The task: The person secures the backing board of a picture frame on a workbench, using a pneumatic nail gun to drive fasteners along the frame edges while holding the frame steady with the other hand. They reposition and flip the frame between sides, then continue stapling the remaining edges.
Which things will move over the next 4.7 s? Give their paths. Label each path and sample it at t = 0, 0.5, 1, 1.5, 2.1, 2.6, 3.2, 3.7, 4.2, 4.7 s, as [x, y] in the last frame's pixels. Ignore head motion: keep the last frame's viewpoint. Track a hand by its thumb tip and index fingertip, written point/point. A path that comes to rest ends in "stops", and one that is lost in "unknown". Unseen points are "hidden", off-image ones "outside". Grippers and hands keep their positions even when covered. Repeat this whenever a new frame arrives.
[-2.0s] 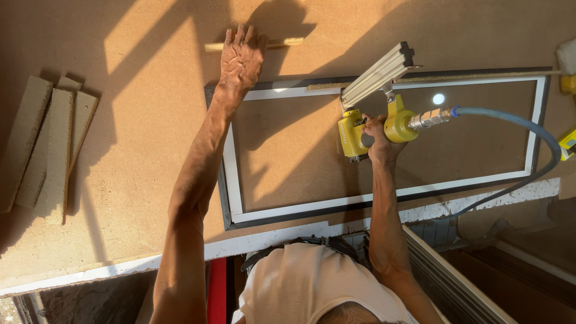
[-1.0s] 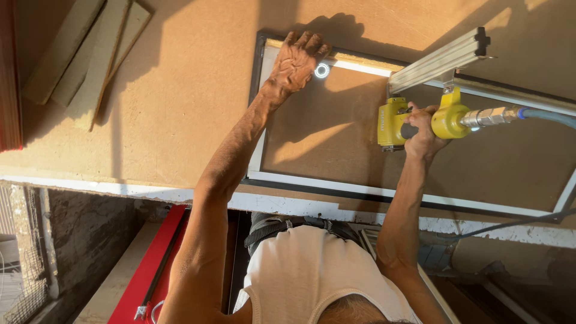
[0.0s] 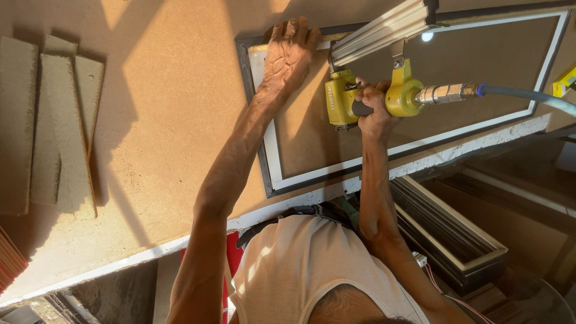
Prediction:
yellow pneumatic nail gun: [370, 99] [366, 107] [336, 106] [336, 109] [362, 90] [365, 78] [351, 81] [354, 82] [359, 88] [363, 91]
short chipboard strip: [300, 42] [299, 45] [283, 45] [281, 46] [294, 42] stops
medium chipboard strip: [67, 135] [67, 135] [67, 135] [67, 135] [67, 135] [74, 131] [178, 144] [197, 156] [250, 120] [249, 121]
left hand: [300, 50]/[312, 28] [319, 53]/[311, 36] [277, 71]/[281, 33] [280, 62]/[283, 35] [221, 38]/[202, 11] [80, 128]/[60, 116] [183, 124]/[161, 132] [187, 146]/[180, 139] [243, 104]/[231, 95] [244, 106]/[230, 96]
right hand: [371, 93]/[378, 92] [367, 103]/[373, 104] [331, 101]/[337, 102] [332, 103]/[339, 103] [364, 87]/[373, 76] [363, 71]/[373, 55] [344, 77]/[347, 62] [346, 77]/[350, 67] [352, 91]/[355, 82] [356, 94]/[359, 93]

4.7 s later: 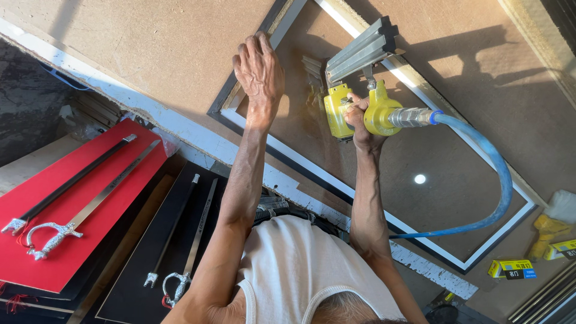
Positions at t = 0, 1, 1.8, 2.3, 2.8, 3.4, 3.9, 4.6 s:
yellow pneumatic nail gun: [361, 113] [359, 34] [368, 32] [330, 90] [311, 97] [340, 118] [461, 290] [476, 314]
black glazed picture frame with white border: [378, 133] [378, 133] [378, 133] [378, 133] [378, 133] [378, 133] [390, 169] [385, 150]
short chipboard strip: [347, 15] hidden hidden hidden hidden hidden [372, 57] [359, 40]
medium chipboard strip: [257, 54] [265, 55] [261, 62] [262, 62] [254, 66] [265, 52] [299, 81] [339, 109]
left hand: [264, 54]/[260, 32] [266, 56]/[264, 32] [267, 58]/[265, 35] [251, 84]/[247, 63] [244, 90]/[240, 76] [242, 89]/[242, 78] [228, 81]/[224, 73] [268, 27]/[258, 11]
right hand: [354, 112]/[357, 113] [352, 41]/[353, 44] [361, 40]/[367, 39] [326, 97]/[331, 98] [310, 101]/[314, 102] [337, 122]/[342, 118] [462, 289]/[461, 288] outside/[477, 323]

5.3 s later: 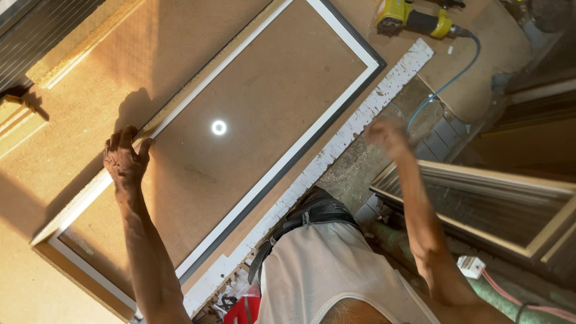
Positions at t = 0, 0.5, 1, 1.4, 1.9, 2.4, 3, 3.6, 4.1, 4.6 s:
black glazed picture frame with white border: [216, 153] [237, 162] [251, 177] [212, 185] [173, 185] [124, 185] [195, 159] [198, 180] [202, 179] [210, 166]
short chipboard strip: [66, 210] [102, 240] [106, 251] hidden hidden hidden hidden hidden hidden hidden
medium chipboard strip: [83, 283] [121, 302] [129, 309] outside [171, 253] [245, 62] [294, 62] [314, 55] [340, 62] [332, 58]
left hand: [153, 135]/[136, 125] [162, 157]/[159, 151] [195, 159]/[178, 169] [132, 180]/[146, 194] unknown
right hand: [375, 124]/[373, 122] [298, 201]/[297, 203] [301, 202]/[297, 203] [293, 195]/[290, 196] unknown

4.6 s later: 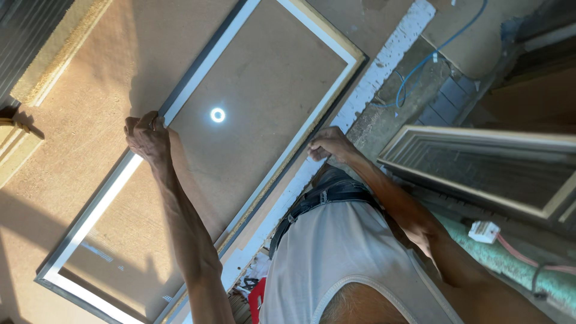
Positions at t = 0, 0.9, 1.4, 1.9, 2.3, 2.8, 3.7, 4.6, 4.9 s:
medium chipboard strip: [328, 29] [320, 18] stops
long chipboard strip: hidden hidden outside outside outside [117, 30] [142, 59] [185, 103] [185, 100]
left hand: [162, 116]/[155, 111] [157, 118]/[153, 118] [130, 75]/[98, 59] unknown
right hand: [309, 142]/[306, 143] outside outside outside outside outside outside outside outside

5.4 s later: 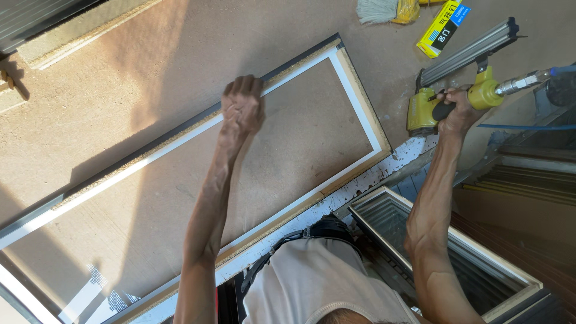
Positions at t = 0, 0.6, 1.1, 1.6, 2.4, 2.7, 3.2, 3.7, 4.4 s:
yellow pneumatic nail gun: [451, 103] [452, 104] [375, 95] [365, 91] [365, 99] [340, 114] [317, 117] [316, 124] [251, 159]
long chipboard strip: [205, 121] [205, 124] [198, 125] [197, 128] [205, 126] [192, 132] [181, 134] [187, 128] [194, 122]
left hand: [253, 90]/[257, 88] [261, 89]/[264, 85] [266, 88]/[270, 83] [271, 86]/[275, 81] [268, 86]/[274, 82] [262, 89]/[265, 86] [239, 96]/[248, 91] [237, 97]/[244, 91] [179, 128]/[188, 118]
right hand: [455, 87]/[467, 83] [454, 91]/[468, 85] [375, 91]/[383, 79] [361, 87]/[367, 82] [364, 95]/[369, 92] [338, 110]/[342, 107] [315, 114]/[317, 111] [314, 121]/[317, 120] [247, 154]/[249, 146]

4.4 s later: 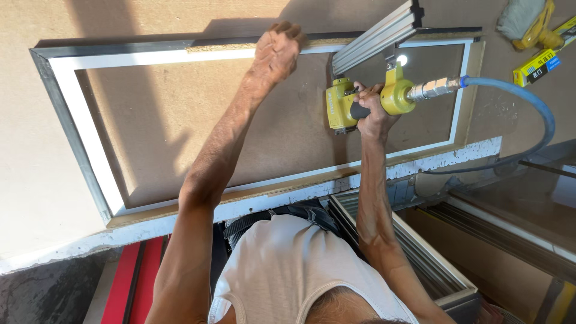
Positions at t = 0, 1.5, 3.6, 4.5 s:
yellow pneumatic nail gun: [368, 103] [279, 111] [272, 113] [273, 114]
long chipboard strip: [337, 41] [314, 42] [327, 40] [327, 40]
short chipboard strip: hidden hidden outside [126, 14]
left hand: [289, 42]/[305, 36] [213, 59]/[221, 43] outside [111, 28]/[124, 8]
right hand: [367, 96]/[376, 89] [279, 106]/[284, 100] [270, 108]/[275, 103] [269, 105]/[279, 97]

